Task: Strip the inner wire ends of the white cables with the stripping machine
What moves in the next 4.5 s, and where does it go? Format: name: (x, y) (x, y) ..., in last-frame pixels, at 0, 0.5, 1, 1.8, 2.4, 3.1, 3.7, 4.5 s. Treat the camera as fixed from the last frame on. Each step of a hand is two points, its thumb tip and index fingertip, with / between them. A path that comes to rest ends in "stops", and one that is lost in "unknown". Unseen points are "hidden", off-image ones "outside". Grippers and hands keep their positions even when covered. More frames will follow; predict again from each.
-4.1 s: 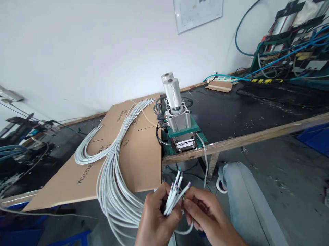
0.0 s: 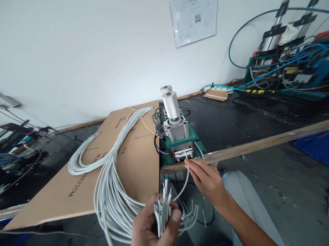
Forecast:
single white cable: (185, 184) (187, 185) (186, 221) hidden hidden hidden hidden hidden
single white cable: hidden hidden hidden (167, 209) (170, 220) (169, 229) (173, 236) (176, 241)
right hand: (191, 167)/(184, 163) (191, 170)/(184, 165) (197, 209)/(191, 207) (170, 212)/(166, 207) (177, 210)/(172, 218) (168, 218)/(170, 232) (169, 224)/(176, 241) (169, 228)/outside

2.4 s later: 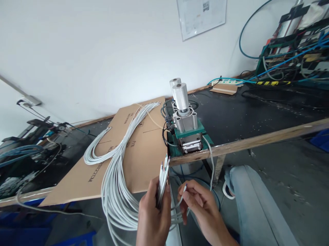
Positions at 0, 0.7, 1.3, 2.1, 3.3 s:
single white cable: (179, 202) (178, 211) (182, 216) (185, 220) (178, 218)
left hand: (167, 185)/(168, 183) (175, 195)/(175, 203) (175, 206)/(177, 210) (177, 208)/(177, 211) (176, 194)/(174, 207)
right hand: (185, 194)/(181, 201) (177, 201)/(179, 213) (178, 206)/(184, 221) (179, 209)/(189, 227) (179, 202)/(177, 218)

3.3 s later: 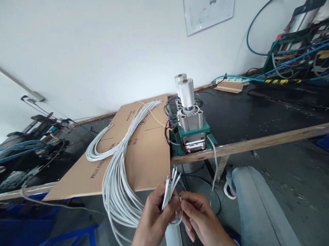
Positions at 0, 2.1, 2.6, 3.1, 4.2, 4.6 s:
bundle of white cables: (116, 186) hidden hidden (115, 193) (113, 198) (112, 201)
single white cable: (180, 217) (189, 162) (192, 164) (191, 221) hidden hidden
right hand: (181, 201)/(179, 217) (200, 156)/(191, 151) (201, 159)/(192, 155) (199, 230)/(189, 218) (197, 201)/(188, 200) (194, 204)/(187, 207)

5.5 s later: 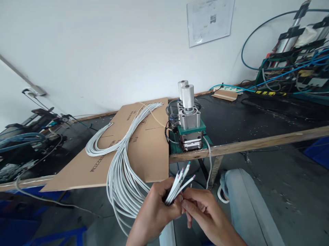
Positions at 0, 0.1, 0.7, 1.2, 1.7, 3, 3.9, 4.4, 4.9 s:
bundle of white cables: (121, 182) (121, 182) (121, 180) (121, 179) (121, 179) (122, 178) (129, 159) (134, 154) (137, 147)
single white cable: (182, 205) (182, 206) (180, 215) (179, 215) (179, 214) (184, 206) (189, 168) (190, 158) (189, 156)
left hand: (177, 200)/(176, 202) (177, 201)/(176, 203) (181, 201)/(177, 204) (179, 192)/(176, 205) (181, 191)/(177, 201) (186, 187)/(182, 196) (186, 152)/(184, 161) (187, 143)/(187, 154) (190, 140)/(187, 152)
right hand: (181, 199)/(184, 217) (180, 201)/(187, 219) (183, 201)/(179, 213) (182, 202)/(177, 210) (183, 201)/(177, 209) (189, 193)/(184, 203) (196, 165)/(188, 158) (199, 157)/(190, 149) (197, 153)/(189, 145)

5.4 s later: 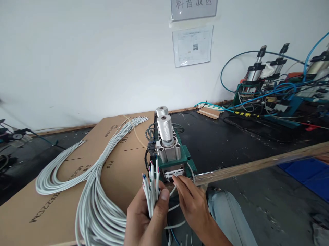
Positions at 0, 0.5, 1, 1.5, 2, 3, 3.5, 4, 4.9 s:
bundle of white cables: (94, 204) (92, 208) outside outside outside outside hidden hidden outside
single white cable: (172, 191) (172, 192) (164, 244) hidden hidden hidden hidden hidden hidden
right hand: (181, 186)/(173, 177) (180, 186)/(172, 177) (171, 240)/(162, 233) outside outside/(155, 245) outside outside unknown

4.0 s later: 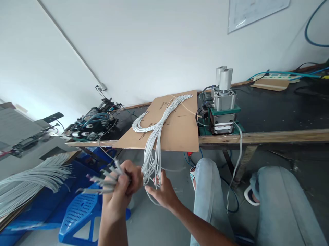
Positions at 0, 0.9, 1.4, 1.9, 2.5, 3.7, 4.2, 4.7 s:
bundle of white cables: (153, 150) (148, 152) (146, 154) (140, 157) (143, 163) (144, 161) (147, 161) (149, 160)
left hand: (124, 174)/(136, 186) (152, 243)/(143, 220) (163, 228)/(148, 224) (175, 225)/(162, 227) (178, 235)/(167, 231) (183, 226)/(175, 225) (186, 206)/(188, 197) (191, 209)/(194, 199)

